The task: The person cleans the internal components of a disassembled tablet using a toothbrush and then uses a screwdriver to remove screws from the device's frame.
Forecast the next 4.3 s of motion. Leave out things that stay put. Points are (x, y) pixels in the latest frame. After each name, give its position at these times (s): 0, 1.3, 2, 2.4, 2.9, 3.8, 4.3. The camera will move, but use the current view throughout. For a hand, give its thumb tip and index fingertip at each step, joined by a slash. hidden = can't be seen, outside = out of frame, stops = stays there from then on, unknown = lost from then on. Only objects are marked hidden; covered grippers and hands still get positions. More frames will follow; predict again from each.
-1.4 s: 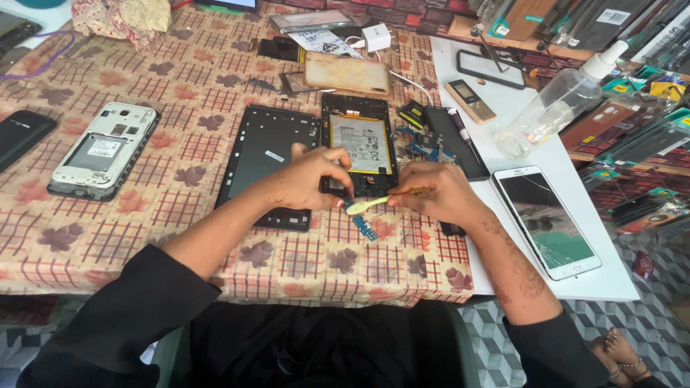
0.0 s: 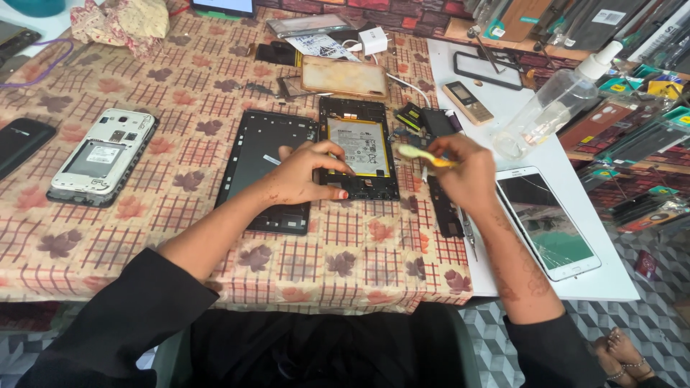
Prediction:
yellow toothbrush: (433, 160) (452, 164) (418, 161) (407, 173) (386, 205) (399, 208) (409, 205)
small black plastic cover plate: (445, 209) (440, 218) (373, 196) (365, 229) (364, 231) (365, 227) (366, 225)
left hand: (344, 203)/(348, 178) (347, 192)/(347, 179) (344, 215)/(356, 191) (342, 225)/(343, 207) (331, 230)/(336, 210) stops
right hand: (429, 161)/(429, 148) (438, 185)/(440, 180) (408, 180)/(412, 174) (411, 177)/(412, 174) (396, 206)/(391, 196) (406, 210)/(405, 205) (418, 208)/(413, 200)

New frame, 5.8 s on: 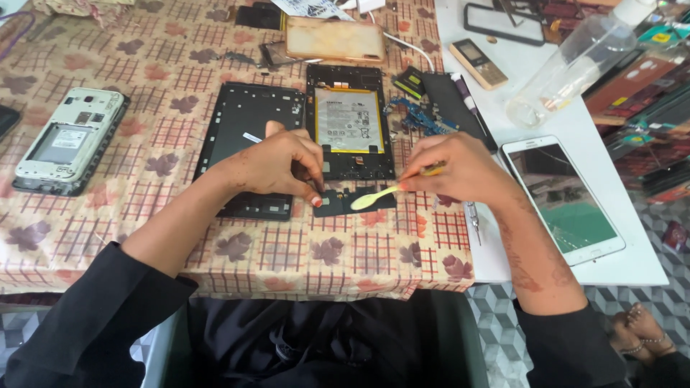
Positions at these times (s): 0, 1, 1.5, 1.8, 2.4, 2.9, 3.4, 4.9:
yellow toothbrush: (397, 188) (421, 137) (435, 145) (435, 145) (435, 145) (435, 145) (442, 150) (443, 86)
opened tablet with exposed battery: (348, 122) (348, 122) (348, 122) (348, 122) (348, 122) (335, 131) (331, 153) (333, 156)
small black plastic cover plate: (354, 200) (355, 212) (360, 130) (326, 64) (349, 55) (320, 139) (302, 147) (412, 112)
small blue circuit board: (425, 120) (425, 120) (425, 120) (425, 120) (392, 92) (396, 82) (379, 98) (379, 98)
left hand: (316, 208)/(318, 193) (319, 222)/(332, 194) (320, 114)/(323, 118) (302, 102)/(304, 95) (312, 49)/(314, 47) (333, 127)/(317, 91) (323, 140)/(326, 104) (336, 162)/(329, 93)
right hand: (406, 190)/(406, 180) (425, 145)/(438, 141) (380, 186)/(373, 161) (375, 199)/(371, 187) (400, 112)/(403, 95) (408, 113)/(413, 91) (432, 152)/(435, 138) (430, 117)/(435, 112)

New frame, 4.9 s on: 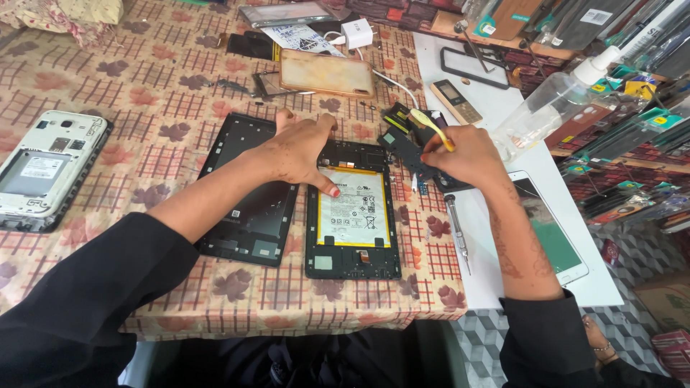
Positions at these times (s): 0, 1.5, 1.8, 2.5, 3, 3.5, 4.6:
yellow toothbrush: (441, 135) (394, 135) (423, 127) (438, 114) (409, 131) (364, 128) (438, 109)
opened tablet with exposed battery: (353, 209) (350, 212) (363, 198) (362, 191) (366, 191) (363, 191) (372, 195)
small black plastic cover plate: (408, 153) (409, 174) stops
left hand: (335, 200)/(329, 133) (296, 225)/(324, 131) (324, 188)/(329, 99) (333, 168)/(348, 139) (328, 170)/(342, 142) stops
right hand: (425, 160)/(430, 155) (370, 158)/(393, 128) (395, 144)/(412, 117) (431, 118)/(430, 98) (419, 136)/(421, 128) (383, 125)/(377, 118) (450, 112)/(447, 99)

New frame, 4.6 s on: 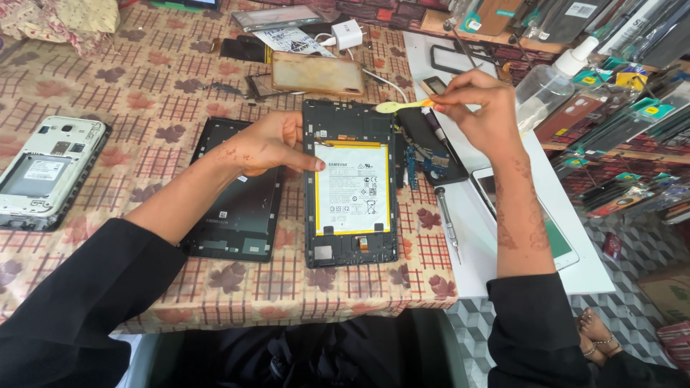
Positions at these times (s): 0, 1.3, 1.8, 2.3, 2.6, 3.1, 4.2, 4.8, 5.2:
yellow toothbrush: (425, 103) (378, 113) (424, 114) (365, 118) (379, 118) (391, 132) (426, 129) (429, 133) (360, 138)
right hand: (438, 107)/(435, 94) (392, 121)/(389, 112) (439, 116)/(434, 108) (391, 122)/(383, 117) (412, 123)/(393, 113) (416, 134)/(402, 125) (443, 132)/(438, 125) (442, 136)/(439, 126) (388, 144)/(375, 135)

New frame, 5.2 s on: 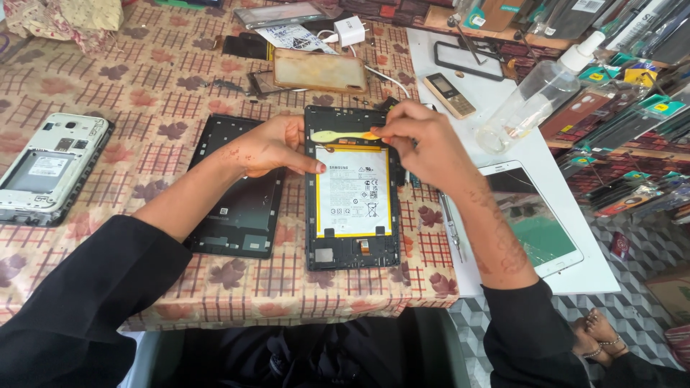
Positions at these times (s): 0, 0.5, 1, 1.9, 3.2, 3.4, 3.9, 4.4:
yellow toothbrush: (364, 136) (419, 143) (429, 185) (430, 150) (425, 218) (419, 223) (422, 213) (411, 211)
left hand: (322, 170)/(336, 143) (318, 169)/(330, 145) (317, 169)/(326, 148) stops
right hand: (392, 142)/(379, 133) (441, 157)/(432, 143) (449, 195)/(439, 185) (447, 154)/(442, 143) (441, 215)/(431, 209) (434, 221)/(422, 216) (437, 210)/(426, 204) (429, 208)/(416, 200)

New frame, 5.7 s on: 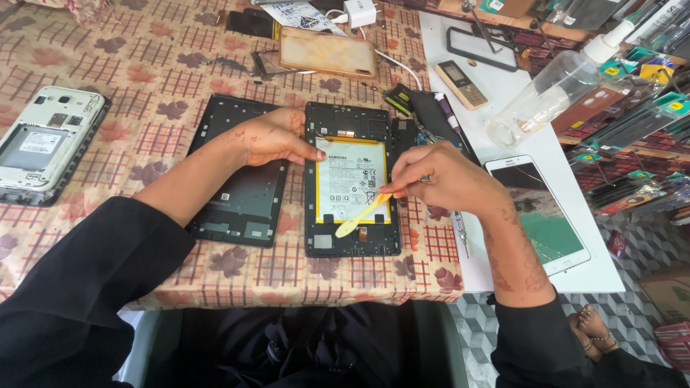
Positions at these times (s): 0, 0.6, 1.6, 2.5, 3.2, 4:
yellow toothbrush: (381, 199) (388, 194) (395, 209) (384, 205) (361, 199) (349, 216)
right hand: (413, 191)/(386, 186) (418, 184)/(393, 177) (418, 199)/(399, 195) (409, 196)/(388, 190) (388, 190)/(365, 188) (380, 205)/(353, 206)

